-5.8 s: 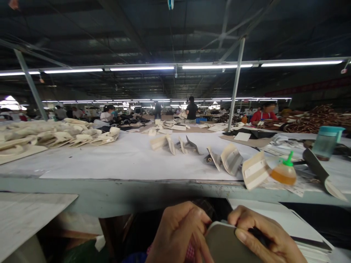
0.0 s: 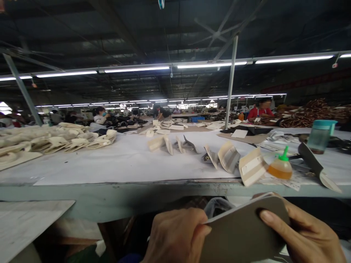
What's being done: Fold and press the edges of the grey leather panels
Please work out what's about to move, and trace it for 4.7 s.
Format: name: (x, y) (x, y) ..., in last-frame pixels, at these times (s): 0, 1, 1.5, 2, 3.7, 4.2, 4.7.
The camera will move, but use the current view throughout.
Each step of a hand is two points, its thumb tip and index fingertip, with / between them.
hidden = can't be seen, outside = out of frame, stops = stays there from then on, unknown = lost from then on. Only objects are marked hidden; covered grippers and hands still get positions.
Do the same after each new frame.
grey leather panel with cream lining: (240, 234) (223, 225) (201, 227) (226, 219) (234, 225) (245, 216) (244, 221)
left hand: (198, 220)/(201, 226) (184, 220)/(185, 235) (186, 207)/(190, 218) (183, 225)/(187, 223) (184, 223)/(190, 232) (191, 219)/(202, 225) (205, 219)/(215, 226)
right hand: (257, 211)/(256, 205) (248, 196)/(253, 196) unknown

